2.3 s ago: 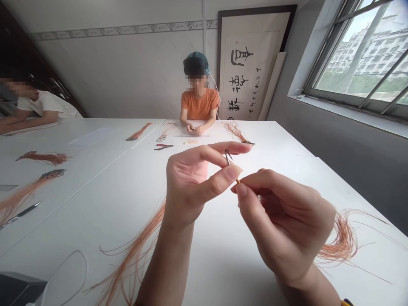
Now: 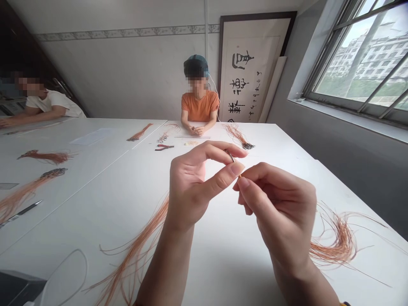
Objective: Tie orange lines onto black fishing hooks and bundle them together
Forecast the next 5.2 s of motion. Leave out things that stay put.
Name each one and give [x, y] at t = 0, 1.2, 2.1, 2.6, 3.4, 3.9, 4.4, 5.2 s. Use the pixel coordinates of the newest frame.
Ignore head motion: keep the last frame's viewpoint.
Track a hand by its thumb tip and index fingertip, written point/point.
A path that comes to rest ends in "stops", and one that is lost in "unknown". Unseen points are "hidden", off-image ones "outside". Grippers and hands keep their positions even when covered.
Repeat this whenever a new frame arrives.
black fishing hook with orange line: [233, 162] [233, 160] [222, 170] [210, 167] [197, 175] hidden hidden hidden
left hand: [245, 169]/[239, 175] [243, 164]/[237, 174] [228, 173]/[223, 175] [168, 217]/[172, 203] [123, 235]/[118, 223] [135, 150]/[141, 160] [107, 103]/[132, 132] [170, 140]/[168, 142]
right hand: [240, 182]/[240, 204] [236, 176]/[240, 201] [223, 169]/[226, 177] [210, 164]/[212, 171] [196, 172]/[199, 172] [250, 180]/[252, 181] [263, 181]/[266, 181] [259, 176]/[261, 177]

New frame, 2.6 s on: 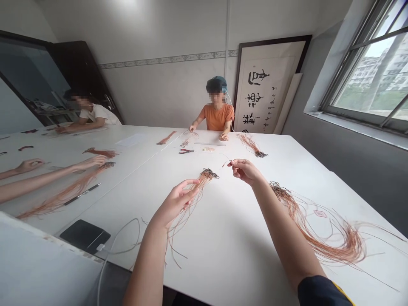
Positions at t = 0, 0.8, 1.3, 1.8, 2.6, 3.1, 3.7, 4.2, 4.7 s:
black fishing hook with orange line: [227, 163] [214, 172] hidden hidden hidden hidden hidden hidden hidden
black fishing hook with orange line: hidden hidden hidden hidden [275, 179] [248, 161] [244, 151] [249, 153] [244, 148]
left hand: [201, 187]/[200, 184] [168, 201]/[161, 196] [194, 140]/[194, 147] [185, 117]/[198, 130] [203, 140]/[203, 140] [233, 145]/[231, 145] [246, 155]/[247, 154] [249, 157]/[248, 157] [247, 154]/[245, 158]
right hand: [228, 161]/[229, 167] [214, 170]/[216, 171] [261, 180]/[263, 181] [274, 183]/[277, 183] [269, 178]/[272, 179] [251, 160]/[252, 166] [244, 152]/[246, 162] [246, 155]/[246, 165] [245, 161]/[241, 166]

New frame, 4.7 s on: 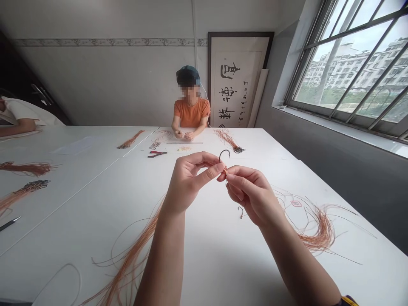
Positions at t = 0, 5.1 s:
black fishing hook with orange line: [222, 157] [253, 155]
right hand: [225, 174]/[220, 182] [263, 170]/[256, 179]

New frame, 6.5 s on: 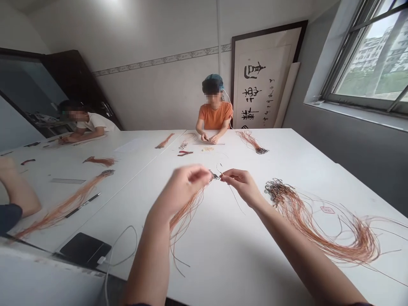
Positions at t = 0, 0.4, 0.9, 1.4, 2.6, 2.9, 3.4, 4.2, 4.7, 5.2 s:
black fishing hook with orange line: [261, 208] [261, 208] [261, 208] [259, 201] [237, 139] [231, 141] [234, 141] [236, 142] stops
left hand: [211, 177]/[211, 184] [193, 253]/[190, 251] [183, 236]/[178, 244] [228, 141]/[223, 139] [242, 147]/[240, 150] [238, 146]/[236, 152] [238, 148]/[238, 155] [243, 148]/[241, 155] [243, 149]/[241, 152] [244, 147]/[244, 153]
right hand: [221, 177]/[222, 182] [206, 193]/[205, 197] [219, 196]/[220, 200] [256, 200]/[260, 206] [239, 147]/[239, 155] [235, 153]/[234, 160] [235, 156]/[232, 161] [241, 159]/[238, 167] stops

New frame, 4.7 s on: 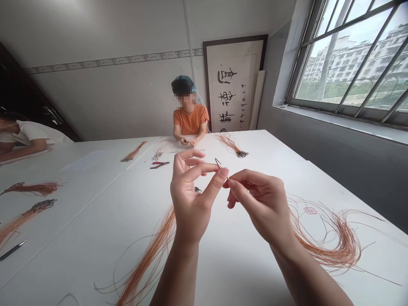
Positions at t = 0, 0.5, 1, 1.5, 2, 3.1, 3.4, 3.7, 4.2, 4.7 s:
left hand: [227, 170]/[225, 175] [228, 168]/[230, 178] [230, 170]/[232, 177] [232, 172]/[236, 180] [231, 173]/[234, 180] [232, 175]/[235, 181] [232, 174]/[233, 180] [233, 173]/[231, 179] stops
right hand: [229, 184]/[225, 196] [229, 185]/[226, 199] [230, 186]/[226, 201] [231, 187]/[229, 202] [232, 188]/[230, 204] stops

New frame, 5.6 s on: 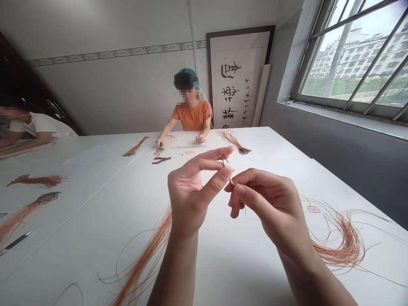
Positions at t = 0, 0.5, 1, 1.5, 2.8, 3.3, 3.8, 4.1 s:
right hand: [230, 186]/[230, 199] [229, 183]/[227, 195] [230, 183]/[226, 199] [233, 184]/[228, 200] [233, 184]/[230, 202] [231, 184]/[228, 201] [232, 182]/[227, 189] [231, 185]/[229, 197]

